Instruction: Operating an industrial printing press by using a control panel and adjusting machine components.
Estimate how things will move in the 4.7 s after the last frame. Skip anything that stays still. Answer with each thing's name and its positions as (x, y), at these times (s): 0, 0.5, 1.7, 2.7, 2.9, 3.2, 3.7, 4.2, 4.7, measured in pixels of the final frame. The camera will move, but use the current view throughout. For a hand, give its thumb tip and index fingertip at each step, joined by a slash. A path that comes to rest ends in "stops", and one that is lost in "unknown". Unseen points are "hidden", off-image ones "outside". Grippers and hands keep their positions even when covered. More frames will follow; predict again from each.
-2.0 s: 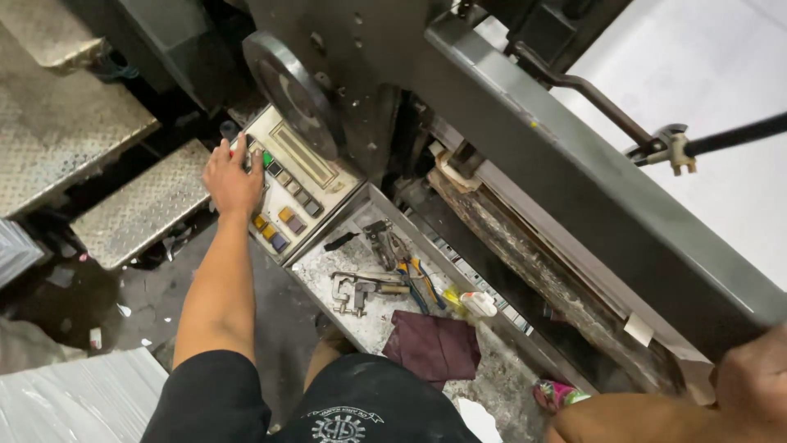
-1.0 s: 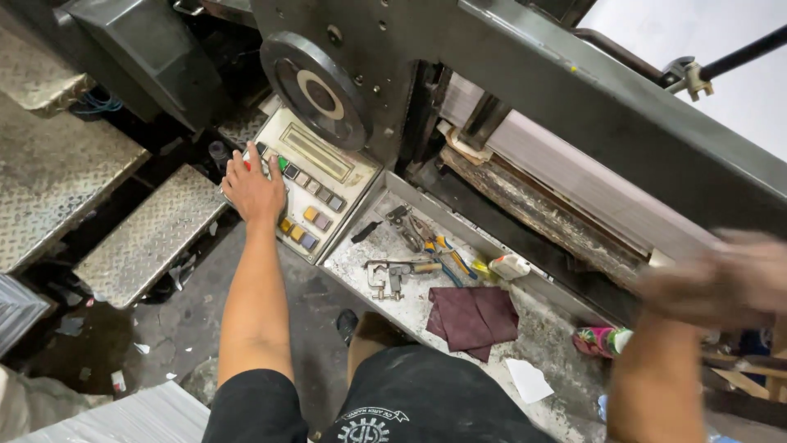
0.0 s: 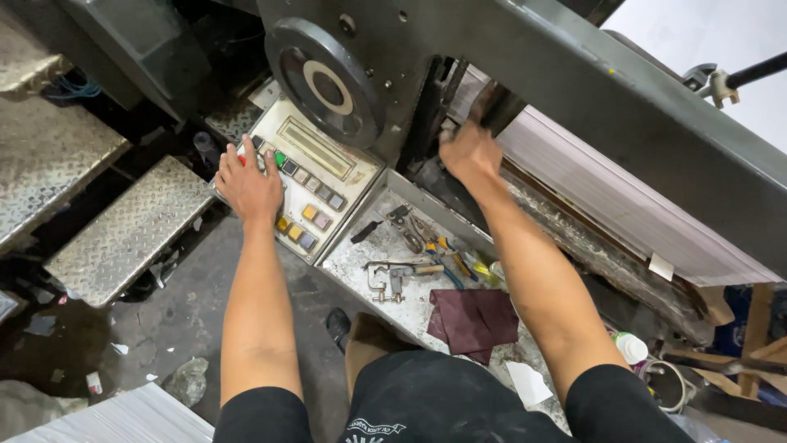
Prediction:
left hand: (269, 153)/(245, 137) (268, 156)/(241, 138) (268, 155)/(244, 135) (268, 155)/(242, 135) (267, 156)/(242, 136) (266, 158)/(243, 135) (269, 155)/(249, 136) (266, 152)/(242, 133) (245, 143)/(228, 128)
right hand: (446, 132)/(467, 129) (441, 178)/(451, 131) (693, 164)/(759, 163) (708, 152)/(768, 167) (700, 154)/(760, 168) (688, 163)/(751, 162) (664, 279)/(673, 256) (447, 294)/(453, 287) (430, 267)/(443, 255)

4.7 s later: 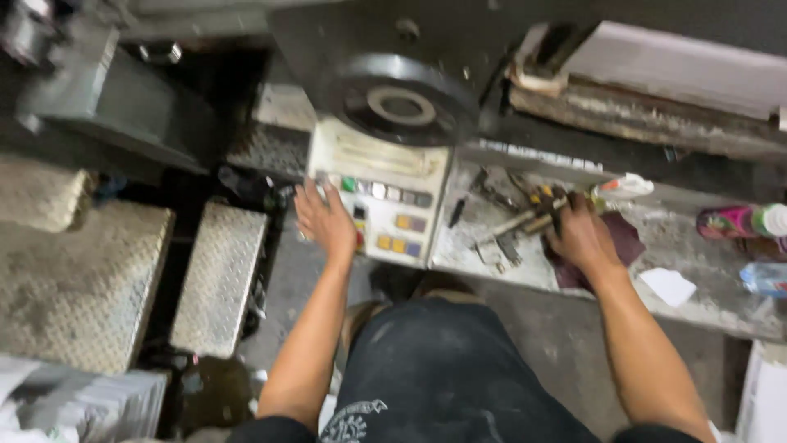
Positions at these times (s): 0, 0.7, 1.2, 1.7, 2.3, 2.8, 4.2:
pliers with yellow and blue handles: (546, 201) (655, 233) (457, 223) (305, 34) outside outside (385, 318)
left hand: (331, 189)/(305, 180) (269, 92)/(242, 66) (217, 78)/(204, 40) outside outside outside (181, 138)/(206, 147)
right hand: (552, 227)/(557, 209) (650, 251)/(644, 249) (443, 237)/(461, 203) (232, 30)/outside outside outside (342, 333)/(392, 343)

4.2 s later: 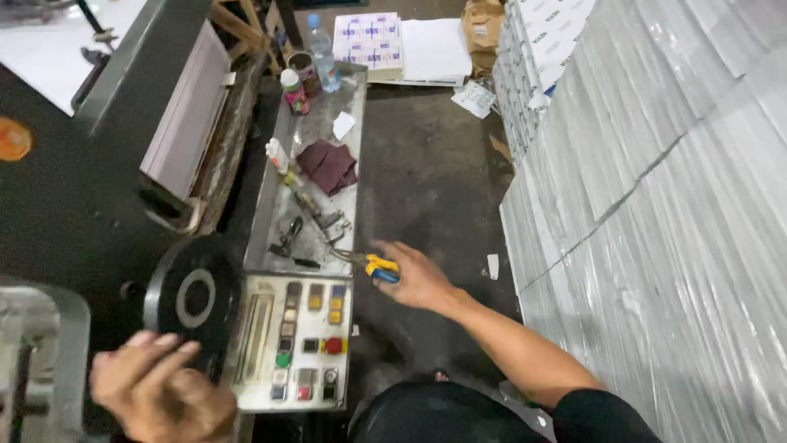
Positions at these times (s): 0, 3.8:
pliers with yellow and blue handles: (370, 263) (301, 232)
left hand: (176, 361)/(189, 352) (251, 386)/(265, 390)

